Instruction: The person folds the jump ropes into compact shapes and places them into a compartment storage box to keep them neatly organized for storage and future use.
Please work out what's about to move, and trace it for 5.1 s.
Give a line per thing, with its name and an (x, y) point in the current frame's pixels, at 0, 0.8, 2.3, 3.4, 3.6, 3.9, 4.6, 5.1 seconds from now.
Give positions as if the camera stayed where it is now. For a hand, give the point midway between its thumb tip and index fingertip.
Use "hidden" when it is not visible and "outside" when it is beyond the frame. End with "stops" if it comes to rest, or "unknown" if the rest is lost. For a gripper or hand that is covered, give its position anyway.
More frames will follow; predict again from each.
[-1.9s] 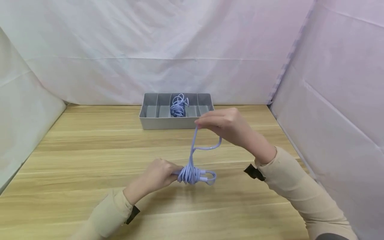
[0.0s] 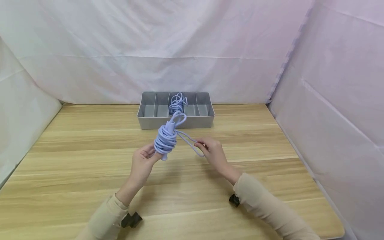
light purple jump rope: (166, 139) (164, 142) (176, 147) (176, 143) (174, 143) (174, 144) (173, 148) (173, 154)
left hand: (163, 148) (162, 150) (168, 155) (163, 149) (160, 148) (159, 148) (161, 151) (162, 154)
right hand: (196, 145) (183, 163) (185, 151) (187, 137) (185, 137) (185, 140) (183, 145) (181, 154)

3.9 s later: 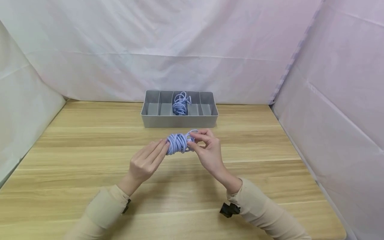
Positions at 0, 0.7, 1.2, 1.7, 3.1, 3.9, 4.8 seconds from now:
light purple jump rope: (178, 143) (178, 147) (177, 153) (176, 144) (177, 144) (179, 151) (182, 150)
left hand: (164, 147) (166, 150) (166, 153) (166, 146) (167, 146) (168, 151) (174, 153)
right hand: (189, 139) (187, 145) (185, 153) (184, 141) (184, 141) (186, 144) (181, 141)

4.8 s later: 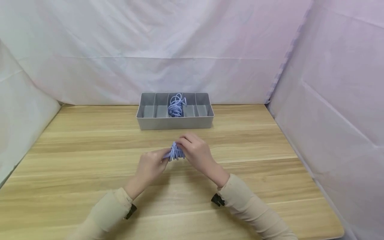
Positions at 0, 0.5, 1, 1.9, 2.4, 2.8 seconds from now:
light purple jump rope: (177, 151) (178, 153) (180, 155) (178, 144) (179, 133) (185, 113)
left hand: (169, 154) (174, 160) (176, 163) (172, 155) (174, 145) (183, 124)
right hand: (176, 143) (176, 143) (175, 143) (184, 141) (203, 144) (207, 145)

